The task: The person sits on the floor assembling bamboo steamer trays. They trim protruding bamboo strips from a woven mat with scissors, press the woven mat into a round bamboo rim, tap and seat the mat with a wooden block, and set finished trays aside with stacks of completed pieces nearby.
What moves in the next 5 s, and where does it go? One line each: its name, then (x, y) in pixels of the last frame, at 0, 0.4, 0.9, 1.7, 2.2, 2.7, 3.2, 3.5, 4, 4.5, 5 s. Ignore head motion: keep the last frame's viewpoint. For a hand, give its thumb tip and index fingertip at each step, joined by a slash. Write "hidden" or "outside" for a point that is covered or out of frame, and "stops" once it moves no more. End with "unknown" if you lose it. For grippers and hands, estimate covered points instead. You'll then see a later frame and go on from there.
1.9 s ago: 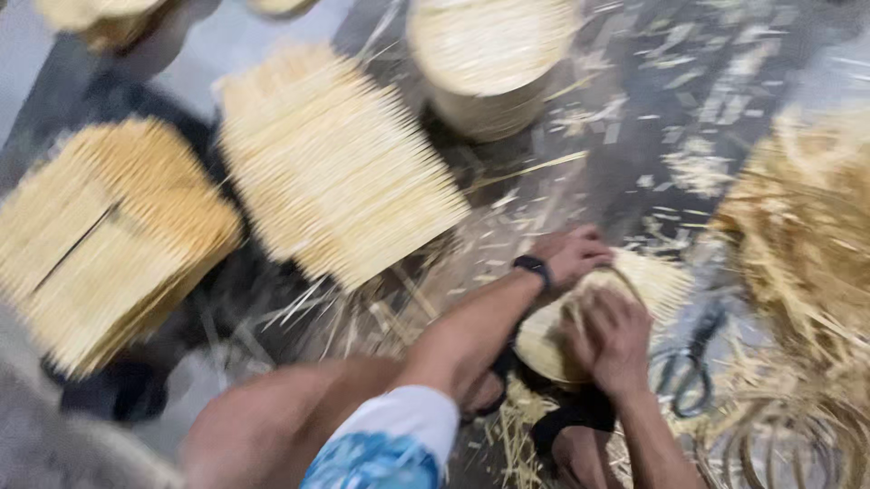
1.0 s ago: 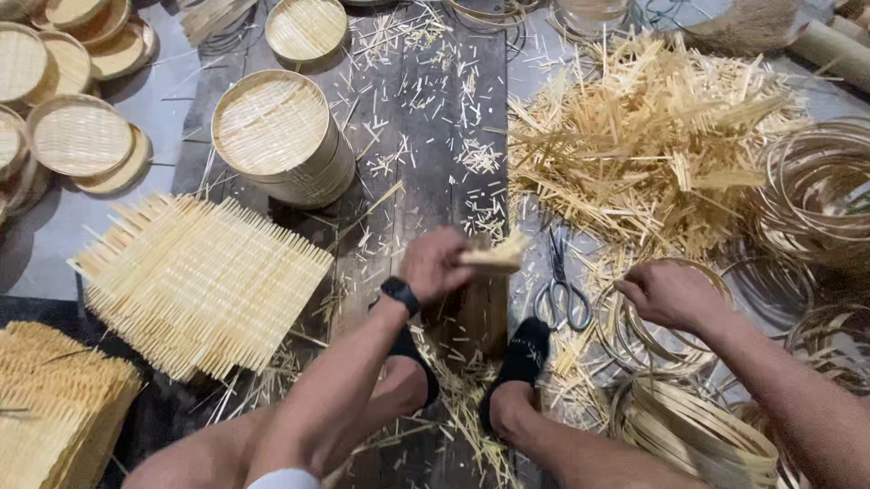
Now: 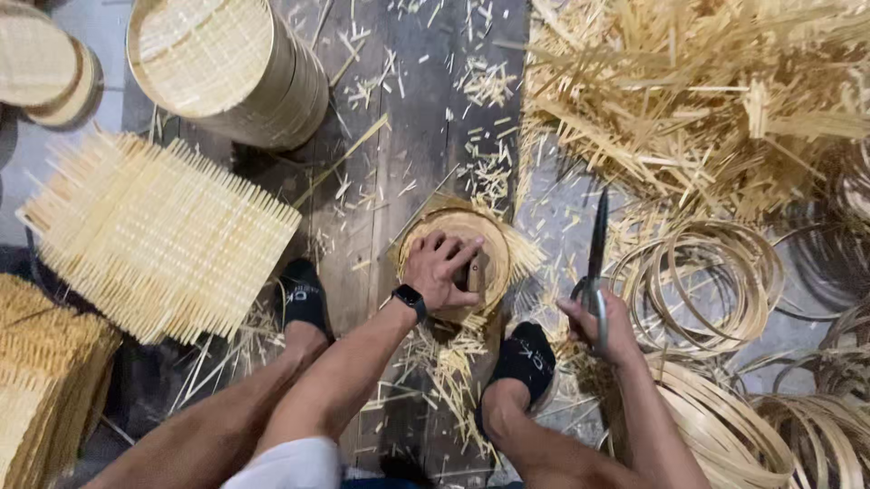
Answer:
large metal scissors: (595, 276) (524, 303) (543, 285) (525, 261) (544, 258) (536, 256) (532, 251) (528, 248) (531, 254) stops
round wooden block with handle: (455, 262) (449, 264) (468, 274) (463, 281) (464, 271) (467, 279) (465, 275) (464, 276) (450, 273) (456, 269) (459, 275)
round woven bamboo tray with rim: (458, 262) (449, 266) (468, 275) (460, 282) (460, 270) (466, 276) (463, 275) (461, 276) (450, 273) (456, 269) (459, 275)
left hand: (473, 300)/(483, 235) (464, 287)/(436, 229) (497, 292)/(455, 233) (459, 308)/(474, 239) (473, 305)/(458, 235) (450, 313)/(484, 247) (488, 311)/(485, 250) (469, 316)/(489, 265) (459, 316)/(496, 281) (469, 307)/(452, 236) (444, 317)/(483, 252)
right hand: (563, 301)/(577, 304) (496, 285)/(503, 281) (538, 309)/(576, 296) (547, 274)/(574, 265) (554, 268)/(568, 256) (558, 278)/(580, 272) (556, 261)/(572, 256) (549, 267)/(576, 265) (551, 267)/(565, 270) (546, 264)/(560, 254) (547, 269)/(568, 268)

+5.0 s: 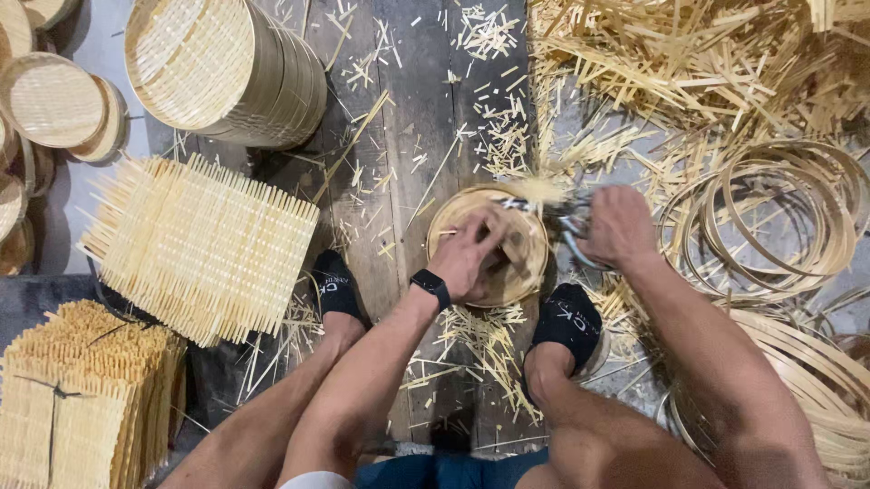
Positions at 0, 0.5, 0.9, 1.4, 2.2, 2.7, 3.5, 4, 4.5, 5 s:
large metal scissors: (565, 213) (555, 212) (589, 220) (616, 195) (608, 207) stops
round wooden block with handle: (489, 246) (481, 246) (481, 247) (484, 250) (492, 262) (492, 258) (490, 244) (528, 239) (586, 262) (567, 231)
round woven bamboo tray with rim: (489, 246) (481, 247) (481, 248) (484, 251) (492, 263) (493, 258) (490, 244) (510, 223) (456, 168) outside
left hand: (480, 291)/(511, 219) (515, 275)/(501, 210) (518, 258)/(489, 208) (517, 259)/(485, 209) (506, 199)/(496, 194) (447, 235)/(440, 231) (462, 271)/(466, 270) (479, 237)/(479, 216) (425, 209)/(427, 211) (342, 118)/(268, 155)
right hand: (585, 227)/(608, 223) (568, 237)/(600, 206) (597, 238)/(624, 232) (611, 220)/(633, 229) (539, 237)/(547, 239) (548, 265)/(548, 261) (533, 270)/(527, 280) (531, 249)/(509, 226) (625, 268)/(595, 248) (580, 274)/(556, 177)

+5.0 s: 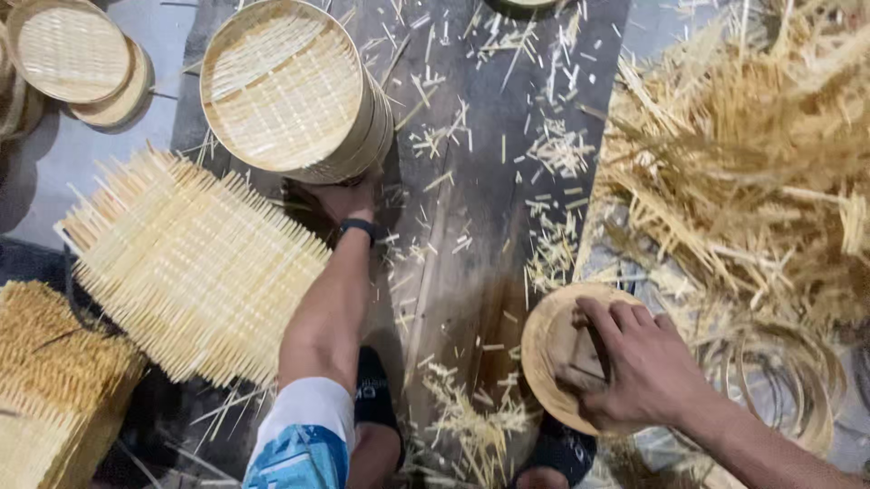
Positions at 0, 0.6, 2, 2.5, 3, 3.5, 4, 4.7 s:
round wooden block with handle: (587, 357) (496, 195) (481, 314) hidden hidden hidden hidden hidden
tall stack of round bamboo trays: (296, 95) outside (309, 10) stops
square woven bamboo mat: (197, 269) (197, 269) (221, 256) (489, 332) (471, 322) (453, 307) (476, 360) (476, 360)
thin bamboo rim hoop: hidden hidden hidden hidden hidden (747, 382) (786, 307) (586, 409)
left hand: (381, 162)/(293, 175) outside/(269, 23) (288, 279)/(287, 274) (454, 393)/(475, 374) (419, 312)/(411, 303) (404, 307)/(387, 289) (497, 293)/(489, 259) (538, 292)/(559, 289)
right hand: (592, 405)/(587, 299) (473, 231)/(501, 160) (527, 316)/(536, 293) (544, 317)/(538, 306) (524, 333)/(530, 317) (696, 346)/(748, 348) (701, 371)/(710, 363) outside/(572, 462)

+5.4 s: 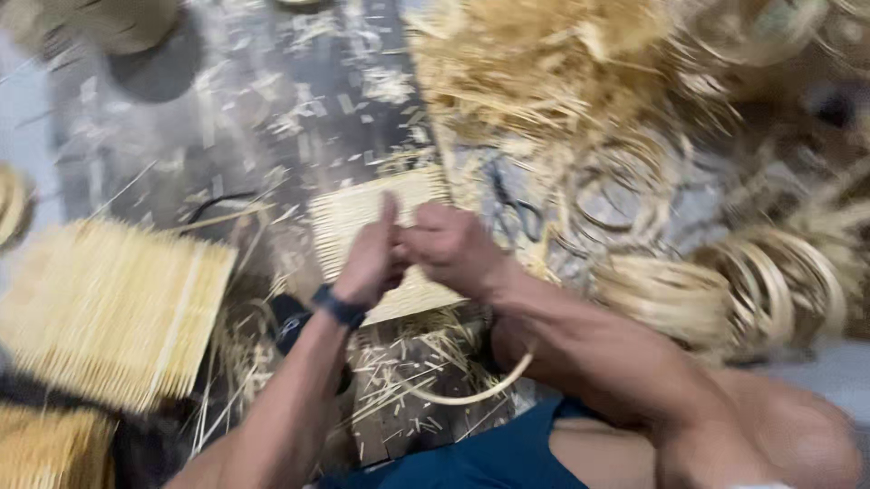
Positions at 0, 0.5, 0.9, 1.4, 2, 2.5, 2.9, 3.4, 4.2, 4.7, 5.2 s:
square woven bamboo mat: (387, 244) (387, 244) (387, 244) (387, 244) (387, 244) (387, 244) (387, 244) (387, 244) (387, 244) (405, 229) (399, 232)
thin bamboo rim hoop: (455, 326) (348, 214) (411, 235) (403, 246) (405, 248) (408, 251) (409, 250) (403, 255) (404, 253) (418, 250) (413, 254)
left hand: (384, 195)/(391, 251) (261, 207)/(288, 214) (322, 214)/(335, 233) (334, 239)/(327, 231) (346, 257)/(344, 253) (357, 258)/(349, 251) (361, 260)/(352, 254) (353, 266)/(349, 265) (357, 264)/(347, 260) (388, 197)/(389, 196) (390, 200)/(394, 197)
right hand: (401, 249)/(396, 240) (388, 294)/(388, 273) (470, 168)/(469, 195) (454, 213)/(454, 209) (453, 221)/(457, 215) (452, 220)/(455, 213) (451, 221)/(456, 215) (447, 221)/(456, 227) (445, 226)/(451, 218) (402, 322)/(388, 271) (395, 277)/(383, 244)

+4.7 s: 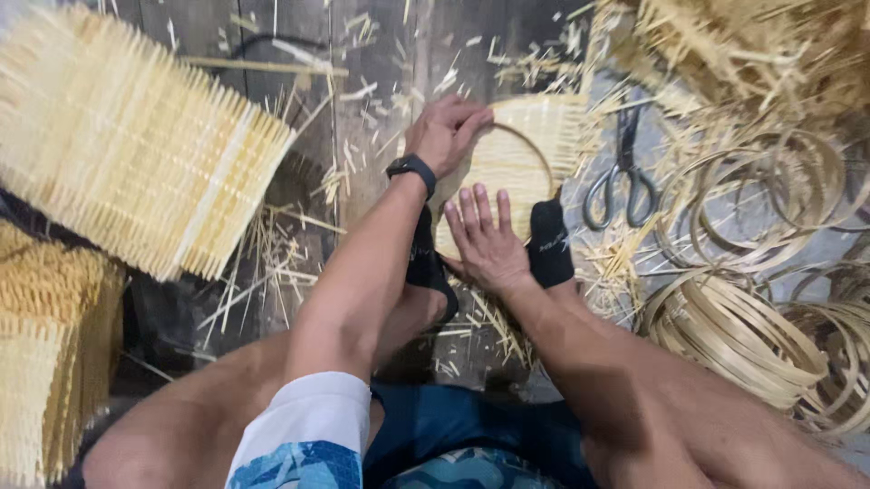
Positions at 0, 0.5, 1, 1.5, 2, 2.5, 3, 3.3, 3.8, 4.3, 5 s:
large metal scissors: (623, 170) (623, 170) (623, 170) (623, 170) (623, 170) (606, 174) (635, 204) (576, 236) (582, 190) stops
round wooden block with handle: hidden hidden hidden hidden (493, 161) (488, 182) (492, 188) (496, 188) (501, 188) (497, 199) (500, 202)
square woven bamboo mat: (506, 177) (496, 181) (478, 195) (476, 192) (496, 176) (494, 186) (495, 190) (497, 189) (506, 192) (498, 202) (499, 203)
thin bamboo rim hoop: (495, 190) (488, 195) (477, 195) (475, 191) (487, 172) (488, 187) (492, 189) (496, 189) (500, 191) (495, 200) (499, 203)
left hand: (487, 115)/(485, 111) (486, 119)/(489, 113) (491, 105)/(476, 123) (492, 122)/(474, 122) (468, 208)/(490, 194) (503, 204)/(501, 144) (509, 225)/(522, 159) (524, 208)/(507, 158) (524, 223)/(524, 179) (497, 241)/(522, 200) (501, 239)/(514, 161)
right hand: (445, 257)/(451, 200) (461, 215)/(461, 173) (505, 122)/(510, 143) (505, 105)/(503, 120) (656, 202)/(665, 192) (584, 212)/(616, 189) (599, 217)/(594, 233) (552, 213)/(556, 242) (587, 207)/(609, 198) (585, 198)/(607, 178) (588, 195)/(605, 190)

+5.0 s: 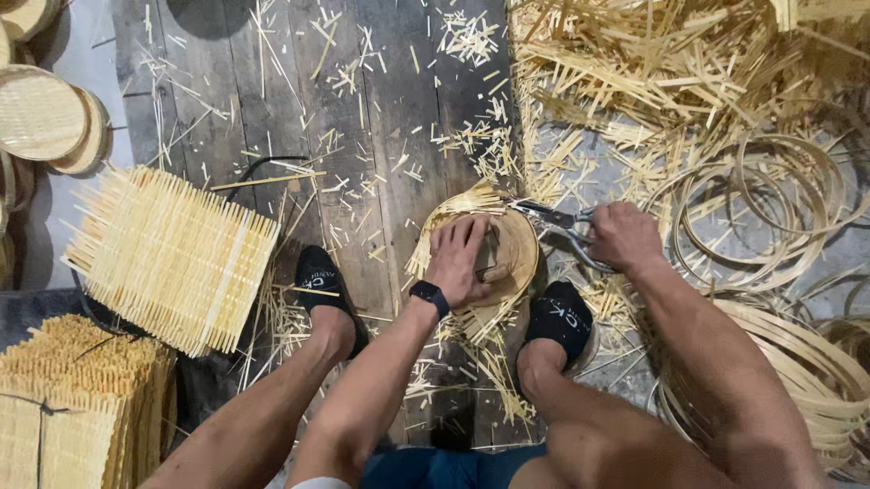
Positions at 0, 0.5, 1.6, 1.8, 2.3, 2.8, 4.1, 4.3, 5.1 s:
large metal scissors: (567, 224) (559, 221) (561, 228) (541, 225) (556, 222) (558, 222) (562, 221) (607, 185) (616, 196)
round wooden block with handle: (481, 254) (475, 253) (477, 257) (483, 257) (476, 261) (468, 253) (470, 257) (471, 256) (480, 275)
bunch of bamboo strip offcuts: hidden hidden hidden hidden (497, 172) (497, 172) (497, 172) (500, 164) (480, 149)
left hand: (491, 288)/(485, 215) (499, 271)/(465, 213) (513, 267)/(471, 218) (513, 283)/(491, 224) (491, 301)/(509, 252) (505, 265)/(448, 217) (491, 301)/(506, 245) (494, 279)/(487, 222) (470, 198)/(461, 193)
right hand: (580, 234)/(599, 226) (566, 229)/(589, 208) (558, 248)/(594, 217) (562, 243)/(593, 217) (580, 230)/(590, 223) (564, 232)/(585, 212) (583, 237)/(597, 228) (602, 217)/(636, 214) (524, 255)/(533, 252)

